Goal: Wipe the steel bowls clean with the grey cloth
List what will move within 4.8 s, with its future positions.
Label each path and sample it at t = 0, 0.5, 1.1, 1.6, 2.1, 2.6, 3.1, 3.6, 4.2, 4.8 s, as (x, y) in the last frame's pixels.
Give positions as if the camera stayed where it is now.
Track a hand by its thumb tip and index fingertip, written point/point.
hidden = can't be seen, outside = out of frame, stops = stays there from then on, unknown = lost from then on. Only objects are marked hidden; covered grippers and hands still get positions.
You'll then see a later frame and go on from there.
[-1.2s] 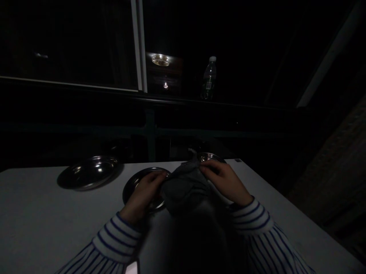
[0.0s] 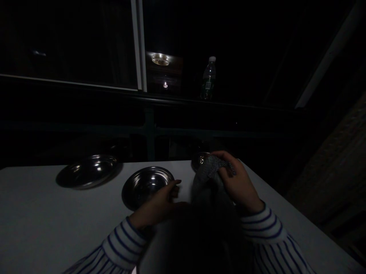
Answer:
grey cloth: (210, 194) (207, 194) (185, 190) (183, 181) (178, 182) (185, 201) (194, 210) (176, 215) (180, 200) (182, 189)
left hand: (185, 204)/(181, 183) (173, 192)/(177, 186) (151, 164)/(156, 166) (154, 175)/(150, 158) (146, 171)/(148, 170) (154, 197)/(166, 181) (178, 202)/(183, 202) (180, 188)/(181, 187) (177, 187)/(178, 188) (165, 175)/(167, 176)
right hand: (218, 167)/(208, 157) (222, 160)/(218, 155) (219, 156)/(218, 155) (216, 163)/(215, 155) (214, 171)/(207, 163) (218, 161)/(212, 161) (205, 168)/(199, 163) (187, 193)/(183, 179) (190, 180)/(183, 166) (190, 173)/(185, 164)

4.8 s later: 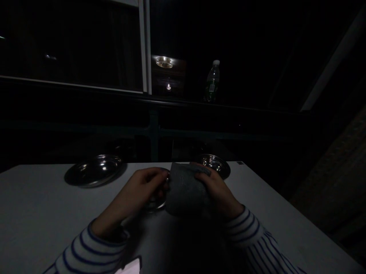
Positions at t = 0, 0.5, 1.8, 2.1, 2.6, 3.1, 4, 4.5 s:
grey cloth: (186, 189) (198, 181) (171, 181) (155, 185) (156, 179) (153, 181) (156, 182) (157, 181)
steel bowl: (156, 192) (152, 188) (144, 191) (131, 193) (128, 198) (127, 198) (129, 197) (130, 195)
left hand: (171, 175)/(173, 176) (166, 211)/(161, 212) (145, 171)/(148, 174) (133, 170)/(139, 173) (133, 173)/(137, 178) (133, 173)/(136, 179) (135, 172)/(140, 178) (137, 173)/(141, 178)
right hand: (195, 174)/(189, 165) (203, 167)/(197, 160) (151, 213)/(150, 189) (148, 187)/(144, 175) (140, 196)/(135, 182) (140, 199)/(135, 184) (144, 199)/(137, 186) (143, 204)/(138, 194)

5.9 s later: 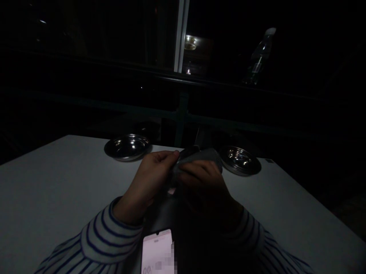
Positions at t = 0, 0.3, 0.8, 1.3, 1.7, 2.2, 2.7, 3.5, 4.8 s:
grey cloth: (198, 164) (201, 166) (200, 162) (200, 163) (200, 163) (198, 164) (201, 164) (207, 168) (202, 169)
steel bowl: (174, 174) (173, 181) (174, 177) (175, 173) (175, 172) (176, 171) (177, 172) (182, 173) (183, 175)
left hand: (183, 152)/(184, 164) (182, 148)/(184, 166) (178, 144)/(185, 160) (174, 146)/(184, 159) (176, 146)/(179, 161) (181, 152)/(184, 159) (182, 152)/(183, 161) stops
right hand: (185, 185)/(179, 175) (180, 188)/(175, 176) (182, 187)/(176, 174) (178, 190)/(170, 180) (178, 194)/(171, 182) (179, 192)/(172, 180) (184, 187)/(179, 175) (190, 181)/(186, 170) (193, 175)/(189, 163)

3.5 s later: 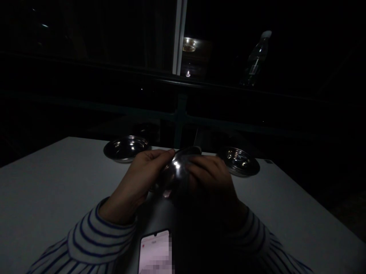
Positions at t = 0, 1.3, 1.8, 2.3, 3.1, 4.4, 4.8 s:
right hand: (186, 182)/(182, 171) (189, 176)/(185, 164) (187, 179)/(183, 167) (179, 189)/(173, 175) (180, 189)/(175, 173) (177, 192)/(171, 176) (174, 195)/(168, 180)

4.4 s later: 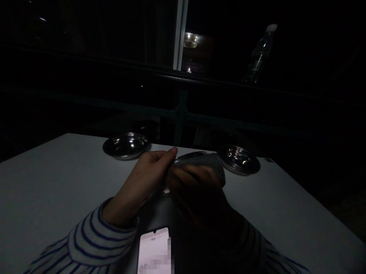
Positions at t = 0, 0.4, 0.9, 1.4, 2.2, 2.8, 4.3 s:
steel bowl: (174, 174) (177, 172) (173, 175) (176, 177) (173, 178) (181, 176) (183, 172)
left hand: (180, 149)/(176, 168) (180, 148)/(176, 168) (180, 150)/(177, 168) (184, 153)/(181, 168) (183, 152)/(179, 170) (183, 155)/(181, 166) (182, 151)/(182, 163)
right hand: (178, 191)/(172, 174) (175, 193)/(169, 178) (179, 191)/(173, 173) (184, 186)/(178, 170) (180, 191)/(175, 172) (191, 179)/(185, 163) (199, 169)/(195, 157)

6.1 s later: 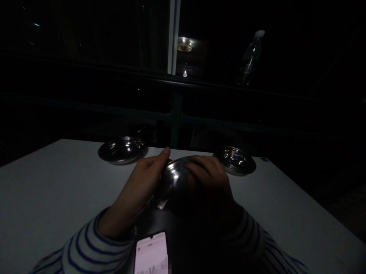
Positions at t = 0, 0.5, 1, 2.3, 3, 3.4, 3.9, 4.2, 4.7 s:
grey cloth: (198, 171) (193, 171) (191, 172) (200, 166) (195, 170) (197, 170) (199, 171) (198, 165) (205, 165)
steel bowl: (176, 184) (175, 179) (175, 176) (181, 179) (181, 175) (183, 178) (183, 179) (176, 181) (178, 179)
left hand: (175, 150)/(173, 173) (174, 152)/(173, 168) (174, 152)/(174, 167) (181, 163)/(184, 167) (176, 152)/(176, 168) (176, 153)/(176, 170) (178, 154)/(178, 171) (176, 154)/(174, 172) (173, 154)/(174, 167)
right hand: (186, 179)/(181, 167) (191, 173)/(185, 161) (190, 173)/(186, 162) (192, 175)/(186, 163) (193, 171)/(189, 163) (197, 167)/(191, 159) (201, 163)/(195, 156) (180, 191)/(173, 177) (185, 186)/(180, 174)

